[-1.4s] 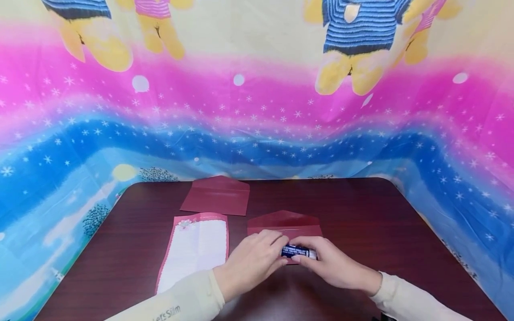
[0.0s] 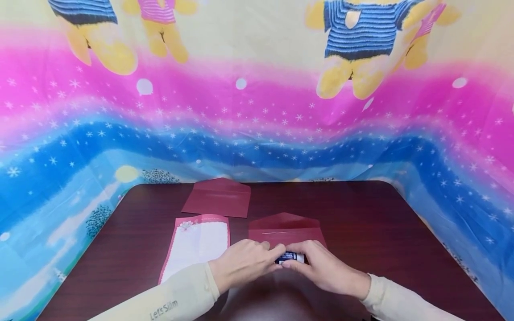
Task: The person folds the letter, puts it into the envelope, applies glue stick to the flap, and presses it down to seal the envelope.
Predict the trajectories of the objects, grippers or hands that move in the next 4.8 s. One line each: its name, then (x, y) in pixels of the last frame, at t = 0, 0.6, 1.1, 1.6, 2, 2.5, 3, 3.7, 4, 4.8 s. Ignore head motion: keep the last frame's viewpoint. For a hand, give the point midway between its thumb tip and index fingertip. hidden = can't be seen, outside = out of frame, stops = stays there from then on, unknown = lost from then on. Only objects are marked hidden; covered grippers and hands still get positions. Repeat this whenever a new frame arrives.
blue and white glue stick: (288, 257) (286, 251) (293, 244) (296, 244) (296, 245) (296, 246) (293, 238) (282, 232) (275, 228) (275, 231)
translucent glue stick cap: hidden (262, 249) (249, 236) (239, 227) (239, 230) (239, 231) hidden hidden hidden hidden
left hand: (282, 262) (269, 250) (252, 229) (245, 229) (245, 233) (247, 228) (259, 217) (280, 228) (273, 224) (274, 228)
right hand: (282, 265) (286, 256) (293, 249) (297, 249) (297, 249) (297, 250) (293, 242) (286, 238) (292, 238) (289, 241)

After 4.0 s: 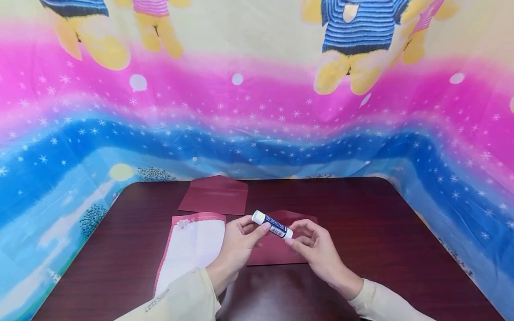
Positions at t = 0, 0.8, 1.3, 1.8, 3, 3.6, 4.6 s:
blue and white glue stick: (272, 226) (273, 229) (273, 227) (276, 231) (292, 222) (294, 221) (286, 213)
left hand: (271, 222) (272, 226) (273, 225) (276, 226) (257, 243) (255, 251) (253, 258)
right hand: (289, 235) (286, 239) (287, 238) (286, 234) (303, 224) (304, 221) (290, 208)

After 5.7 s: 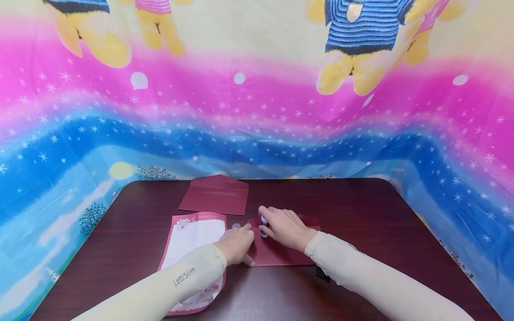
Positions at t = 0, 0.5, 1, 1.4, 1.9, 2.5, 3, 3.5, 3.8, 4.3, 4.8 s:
blue and white glue stick: (264, 226) (265, 225) (267, 225) (273, 225) (282, 224) (295, 224) (307, 226) (314, 226) (315, 222) (301, 221) (269, 224)
right hand: (264, 225) (263, 226) (267, 226) (272, 226) (280, 225) (293, 226) (306, 227) (313, 228) (313, 222) (300, 219) (269, 225)

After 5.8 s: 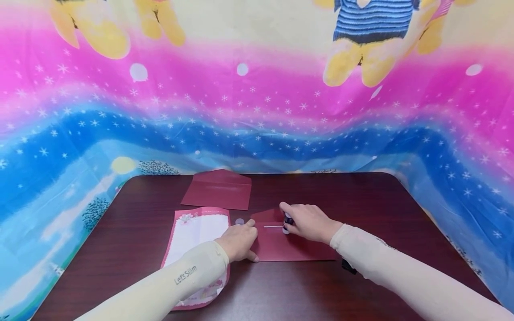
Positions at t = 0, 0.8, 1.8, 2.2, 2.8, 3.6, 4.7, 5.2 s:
blue and white glue stick: (288, 222) (309, 223) (324, 220) (322, 215) (320, 216) (305, 230) (294, 237) (294, 238)
left hand: (257, 254) (257, 254) (257, 254) (258, 254) (267, 238) (303, 229) (295, 229) (295, 231)
right hand: (287, 223) (308, 223) (326, 218) (325, 213) (325, 215) (312, 231) (306, 255) (306, 257)

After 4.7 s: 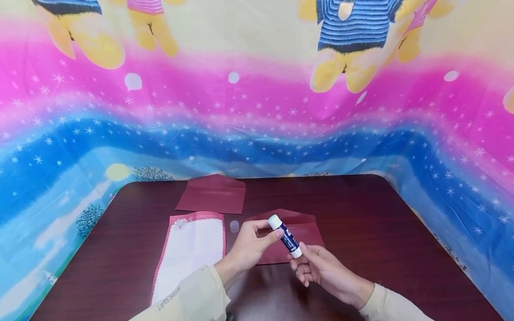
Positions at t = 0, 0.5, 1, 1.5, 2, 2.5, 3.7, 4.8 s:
blue and white glue stick: (285, 236) (284, 238) (284, 237) (285, 240) (289, 239) (288, 242) (286, 239) (278, 246)
translucent glue stick cap: (234, 226) (234, 226) (234, 226) (234, 226) (234, 226) hidden (254, 227) (253, 242)
left hand: (286, 229) (285, 231) (286, 232) (285, 233) (253, 208) (243, 222) (259, 229) (257, 246)
right hand: (297, 253) (296, 255) (295, 254) (293, 248) (295, 248) (295, 250) (293, 244) (284, 250)

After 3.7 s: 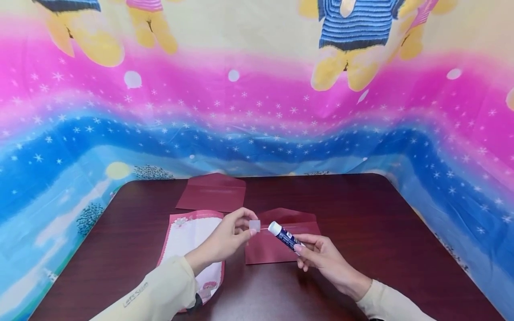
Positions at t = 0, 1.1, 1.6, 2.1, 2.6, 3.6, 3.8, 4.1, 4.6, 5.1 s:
blue and white glue stick: (287, 238) (278, 245) (278, 251) (278, 254) (276, 254) (275, 257) (276, 257) (278, 258) (288, 255) (306, 245)
translucent glue stick cap: (255, 226) (253, 242) (253, 249) (255, 249) (258, 252) (259, 255) (261, 255) (264, 256) (274, 248) (296, 236)
left hand: (259, 228) (257, 245) (259, 253) (261, 255) (264, 257) (263, 257) (264, 256) (268, 255) (267, 247) (264, 242)
right hand: (293, 243) (285, 249) (284, 253) (284, 258) (282, 259) (272, 261) (271, 261) (273, 262) (286, 258) (307, 247)

